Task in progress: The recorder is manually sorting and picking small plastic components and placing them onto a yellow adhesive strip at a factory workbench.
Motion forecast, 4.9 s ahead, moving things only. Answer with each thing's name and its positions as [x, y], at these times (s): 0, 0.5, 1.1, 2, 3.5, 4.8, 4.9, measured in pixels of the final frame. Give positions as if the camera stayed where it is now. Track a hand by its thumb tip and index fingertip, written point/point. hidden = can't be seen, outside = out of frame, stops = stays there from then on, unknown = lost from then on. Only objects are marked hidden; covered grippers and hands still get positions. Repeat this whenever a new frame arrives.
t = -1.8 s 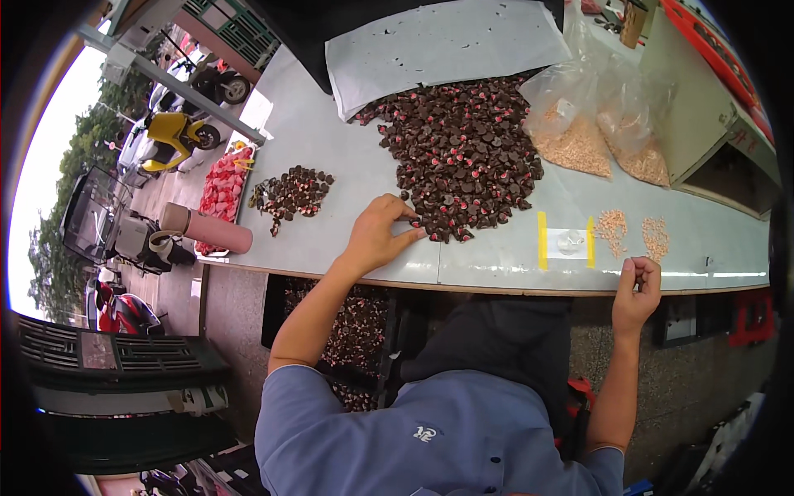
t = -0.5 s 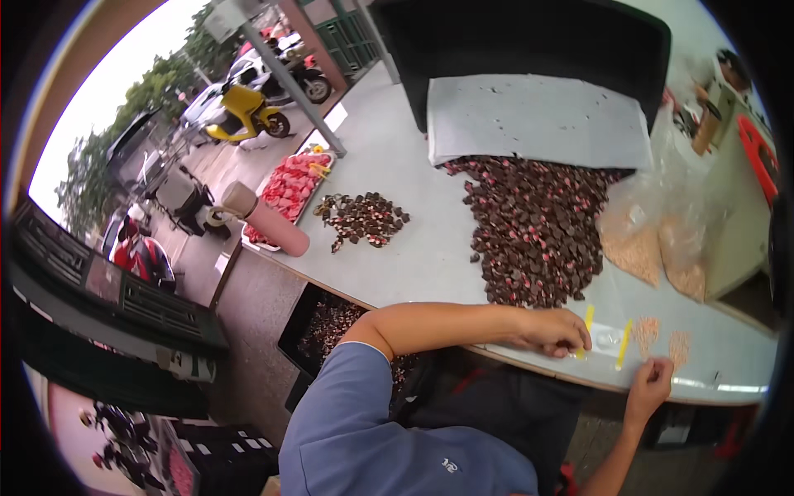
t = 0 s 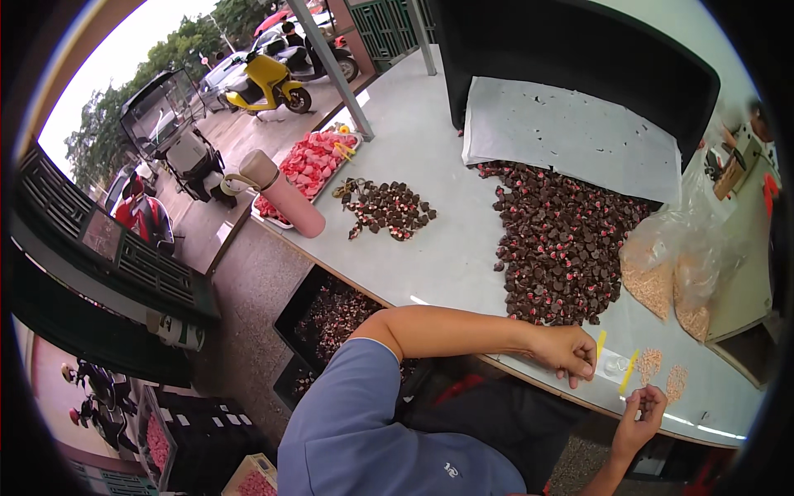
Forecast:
left hand: [588, 373]/[590, 375] [578, 387]/[576, 388] [581, 387]/[580, 385] [581, 380]/[577, 382] [584, 373]/[589, 373] [580, 377]/[588, 374] [578, 377]/[588, 375]
right hand: [639, 395]/[647, 389] [588, 391]/[595, 383] [588, 388]/[591, 388] [588, 385]/[592, 384] [600, 382]/[603, 380] [629, 386]/[631, 382] [650, 395]/[652, 392]

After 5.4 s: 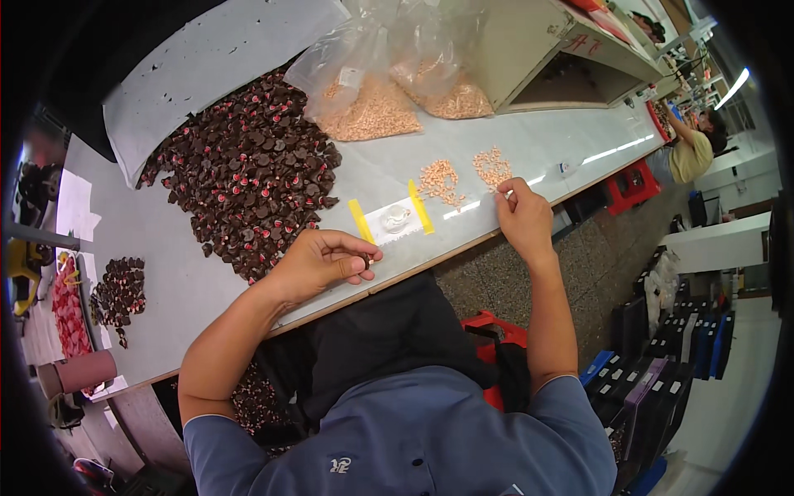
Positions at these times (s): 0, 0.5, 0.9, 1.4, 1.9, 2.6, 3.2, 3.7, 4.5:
dark brown plastic piece: [368, 260] [372, 263] [375, 273] [375, 278] [377, 276] [381, 264] [379, 257] [371, 266] [342, 260]
tiny peach plastic insert: [377, 260] [376, 261] hidden hidden hidden [384, 261] [383, 256] [369, 256] [343, 255]
tiny peach plastic insert: [496, 191] [481, 201] [437, 230] [374, 271] [379, 269] [380, 260] [380, 251] [368, 256] [346, 265]
left hand: [363, 261]/[372, 251] [368, 264]/[377, 250] [369, 269]/[376, 266] [371, 271]/[373, 272] [374, 270]/[376, 273] [374, 260]/[385, 253] [371, 255]/[382, 248] [367, 262]/[378, 258] [333, 263]/[343, 244]
right hand: [500, 196]/[505, 191] [491, 195]/[493, 194] [385, 259]/[382, 250] [387, 268]/[388, 263] [389, 267]/[390, 261] [415, 212]/[419, 210] [392, 248]/[392, 245] [375, 254]/[386, 238] [445, 204]/[450, 199]

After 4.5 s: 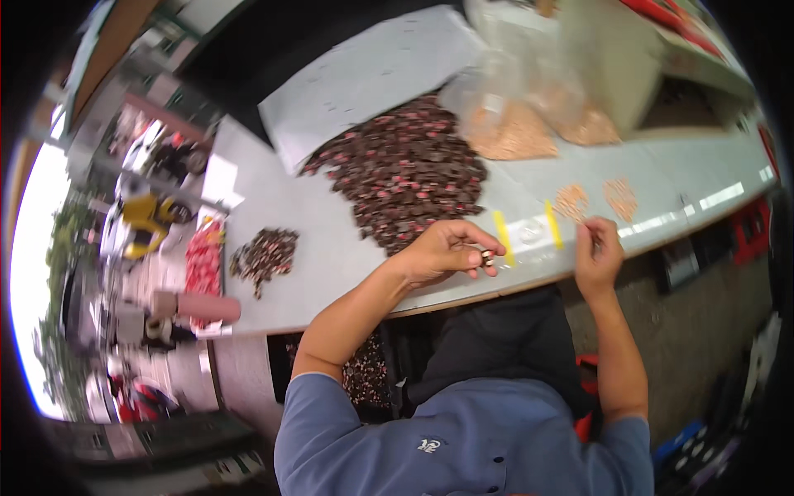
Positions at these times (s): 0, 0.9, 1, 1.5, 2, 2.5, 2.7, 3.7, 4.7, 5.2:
dark brown plastic piece: hidden [368, 230] [368, 233] [431, 247] [510, 266] [506, 265] [508, 266] [507, 268] [510, 260] [511, 256]
tiny peach plastic insert: hidden hidden hidden hidden [594, 231] [552, 257] [515, 260] [510, 265] [514, 259] [517, 255]
left hand: [480, 258]/[490, 245] [374, 239]/[363, 224] [377, 241]/[367, 228] [383, 237]/[388, 227] [504, 268]/[513, 263] [504, 264]/[512, 261] [505, 266]/[511, 265] [508, 268]/[510, 269] [509, 262]/[519, 258] [507, 258]/[516, 253]
right hand: [582, 227]/[586, 223] [585, 228]/[588, 224] [584, 228]/[587, 224] [595, 220]/[597, 215] [598, 235]/[602, 234] [563, 254]/[565, 249] [522, 260]/[527, 251] [515, 268]/[519, 264] [559, 230]/[559, 227] [527, 257]/[528, 254]

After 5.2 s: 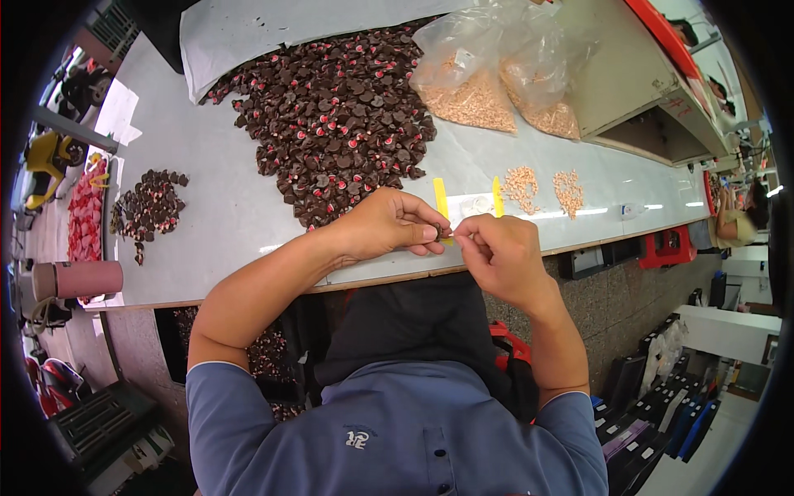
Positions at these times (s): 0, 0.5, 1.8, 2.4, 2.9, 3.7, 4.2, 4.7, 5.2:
dark brown plastic piece: [444, 233] [439, 235] [433, 238] [432, 241] [440, 242] [445, 247] stops
tiny peach plastic insert: [453, 233] [443, 232] [437, 238] [436, 241] [444, 242] hidden hidden hidden hidden
tiny peach plastic insert: hidden hidden hidden hidden [570, 219] [446, 243] [445, 249] [450, 250] hidden
left hand: [437, 234]/[446, 227] [436, 233]/[446, 228] [430, 237]/[438, 230] [429, 239]/[438, 233] [438, 241]/[445, 235] [442, 245]/[440, 247] [439, 248]/[438, 252] [442, 252]/[440, 253] [442, 249]/[449, 245]
right hand: [463, 237]/[467, 234] [455, 233]/[457, 232] [576, 218]/[580, 219] [573, 222]/[577, 223] [570, 223]/[575, 226] [449, 247]/[454, 243] [451, 251]/[455, 247] [456, 249]/[462, 248] [503, 214]/[505, 212]

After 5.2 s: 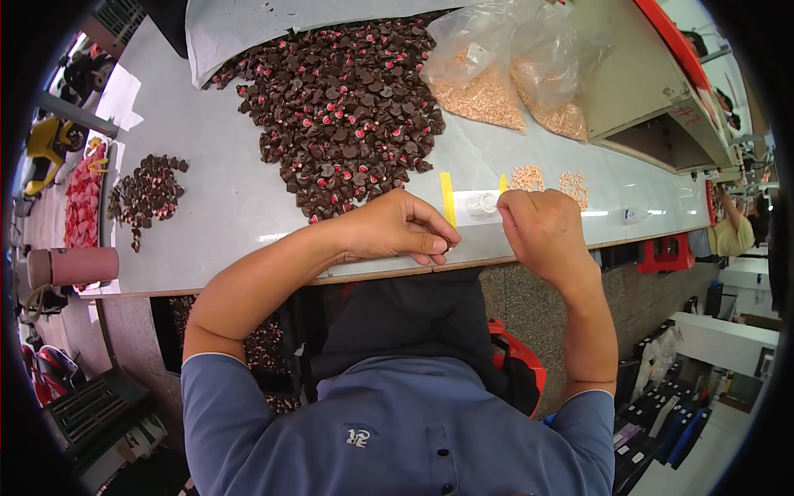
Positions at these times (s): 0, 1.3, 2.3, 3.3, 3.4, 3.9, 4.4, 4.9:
dark brown plastic piece: [448, 246] [445, 238] [434, 215] hidden hidden hidden hidden hidden
dark brown plastic piece: hidden hidden hidden hidden hidden [265, 142] [259, 148] [336, 190]
tiny peach plastic insert: hidden [447, 240] [436, 211] hidden hidden hidden hidden hidden
tiny peach plastic insert: hidden [451, 234] [435, 221] hidden hidden hidden hidden hidden
left hand: [447, 244]/[453, 241] [443, 234]/[451, 232] [430, 212]/[441, 207] [183, 159]/[182, 149] [177, 157]/[176, 149] [265, 148]/[259, 147] [257, 151]/[250, 145] [295, 177]/[298, 159]
right hand: [509, 211]/[512, 210] [462, 235]/[466, 233] [538, 206]/[541, 205] [535, 205]/[537, 207] [535, 204]/[537, 207] [532, 205]/[535, 206] [537, 206]/[539, 207] [541, 208]/[540, 205]

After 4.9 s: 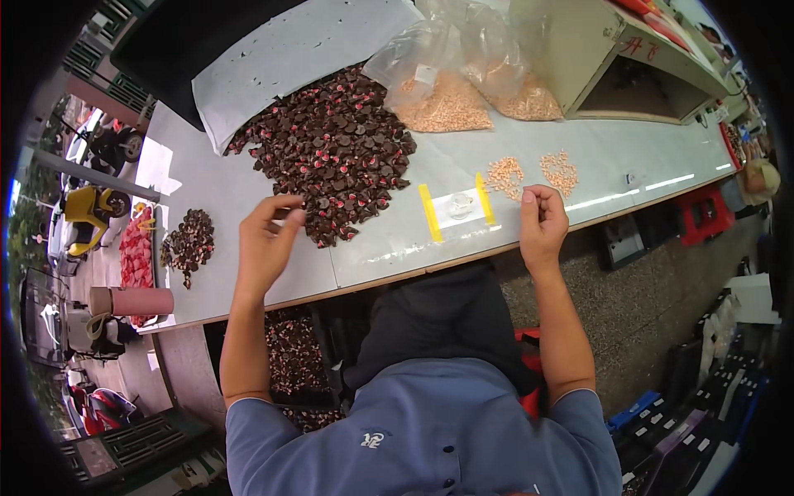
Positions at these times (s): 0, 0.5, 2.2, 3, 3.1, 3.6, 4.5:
dark brown plastic piece: [339, 219] [427, 252] [428, 253] [439, 248] [439, 248] [437, 256] [441, 244]
tiny peach plastic insert: hidden hidden [525, 201] [438, 244] [439, 245] [435, 252] hidden
left hand: [299, 213]/[299, 200] [425, 260]/[435, 251] [427, 260]/[435, 252] [435, 250]/[437, 250] [435, 251]/[437, 251] [434, 259]/[434, 258] [436, 249]/[445, 238]
right hand: [527, 195]/[526, 192] [527, 206]/[529, 198] [532, 205]/[534, 205] [447, 246]/[448, 242] [449, 247]/[450, 241] [446, 251]/[446, 247] [481, 200]/[483, 199]

